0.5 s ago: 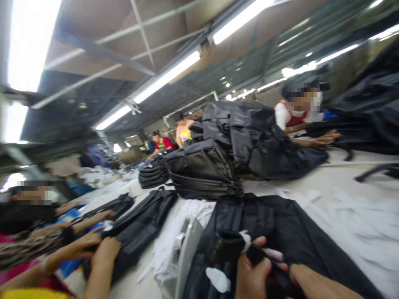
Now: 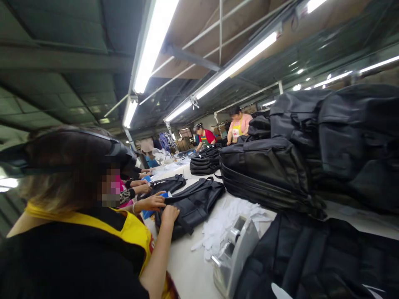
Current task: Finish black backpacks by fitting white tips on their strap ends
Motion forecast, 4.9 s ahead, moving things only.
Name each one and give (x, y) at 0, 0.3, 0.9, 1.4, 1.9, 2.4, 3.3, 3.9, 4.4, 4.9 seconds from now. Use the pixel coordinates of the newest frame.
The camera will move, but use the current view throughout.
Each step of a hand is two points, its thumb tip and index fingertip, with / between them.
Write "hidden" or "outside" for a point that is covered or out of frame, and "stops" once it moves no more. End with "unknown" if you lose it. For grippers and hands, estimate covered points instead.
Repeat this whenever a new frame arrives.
black backpack with white strap tips: (318, 266) (353, 291) outside outside outside outside outside outside outside outside
left hand: (168, 199)/(176, 198) (246, 226)/(250, 223) outside/(370, 292) outside/(371, 289) (343, 278)/(347, 279) outside (358, 295)/outside (346, 288)/outside outside outside

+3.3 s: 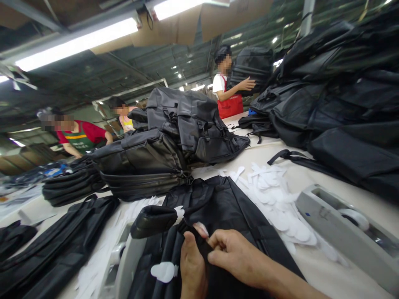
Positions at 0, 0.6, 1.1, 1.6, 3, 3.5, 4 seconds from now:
black backpack with white strap tips: (209, 241) (205, 242) (205, 241) (205, 241) (191, 260) (193, 244) (205, 234)
left hand: (187, 234)/(203, 237) (185, 233)/(205, 241) (214, 236)/(214, 228) (217, 234)/(221, 227) (218, 242)/(216, 225) (217, 237)/(221, 225) (219, 234)/(221, 229)
right hand: (215, 257)/(217, 260) (215, 255)/(219, 261) (218, 231)/(219, 233) (222, 220)/(221, 230) unknown

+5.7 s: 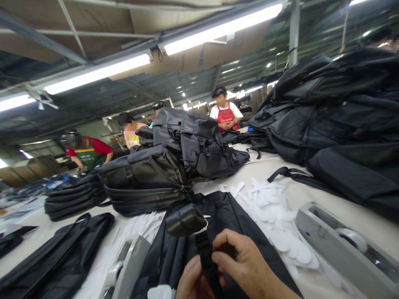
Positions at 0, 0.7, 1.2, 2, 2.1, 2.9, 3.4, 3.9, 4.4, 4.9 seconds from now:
black backpack with white strap tips: (206, 252) (205, 260) (202, 262) (204, 261) (204, 263) (183, 285) (184, 286) (193, 282) (193, 279) (197, 283)
left hand: (202, 262)/(211, 258) (215, 268)/(218, 268) (218, 266)/(221, 259) (220, 264)/(219, 255) (216, 259)/(218, 252) (204, 254)/(208, 250) (205, 259)/(210, 251) (207, 250)/(218, 251) (209, 251)/(217, 254) (215, 251)/(220, 254)
right hand: (215, 256)/(216, 258) (219, 257)/(215, 262) (220, 256)/(215, 261) (218, 255)/(218, 260) (221, 254)/(220, 258) (213, 264)/(216, 259) (219, 263)/(217, 253) (212, 259)/(217, 268) (217, 252)/(218, 259) (218, 250)/(218, 254)

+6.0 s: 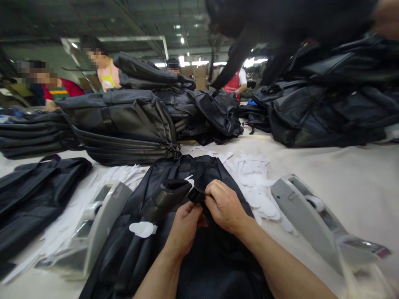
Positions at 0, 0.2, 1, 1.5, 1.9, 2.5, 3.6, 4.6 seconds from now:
black backpack with white strap tips: (184, 224) (185, 227) (181, 223) (187, 224) (191, 222) (193, 224) (187, 237) (186, 246)
left hand: (204, 205)/(207, 207) (208, 206)/(213, 208) (200, 204)/(206, 203) (184, 195)/(177, 188) (179, 193)/(180, 194) (165, 191)/(168, 191) (180, 275)/(170, 240) (210, 267)/(210, 239)
right hand: (209, 196)/(208, 202) (211, 193)/(210, 198) (202, 194)/(203, 199) (211, 252)/(214, 257) (212, 260)/(228, 274) (237, 260)/(234, 265) (269, 267)/(264, 238) (279, 243)/(268, 238)

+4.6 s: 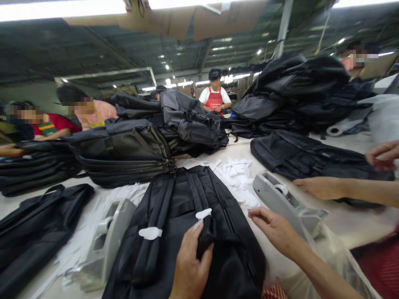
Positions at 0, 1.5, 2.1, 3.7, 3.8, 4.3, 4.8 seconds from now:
black backpack with white strap tips: (187, 233) (174, 239) (163, 248) (180, 242) (178, 244) (175, 245) (175, 246)
left hand: (206, 246)/(204, 225) outside/(123, 288) (125, 269)/(128, 253) unknown
right hand: (253, 219)/(247, 219) (135, 258)/(148, 245) (166, 224)/(167, 226) (153, 232)/(152, 228) (151, 231)/(153, 227) (150, 233)/(154, 230) (150, 235)/(154, 230)

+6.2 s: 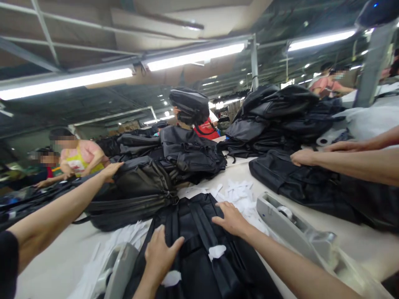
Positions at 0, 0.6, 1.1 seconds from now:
left hand: (180, 238)/(165, 229) (194, 262)/(186, 236) (156, 248)/(141, 254)
right hand: (215, 219)/(217, 207) (217, 241)/(215, 221) (220, 220)/(223, 218)

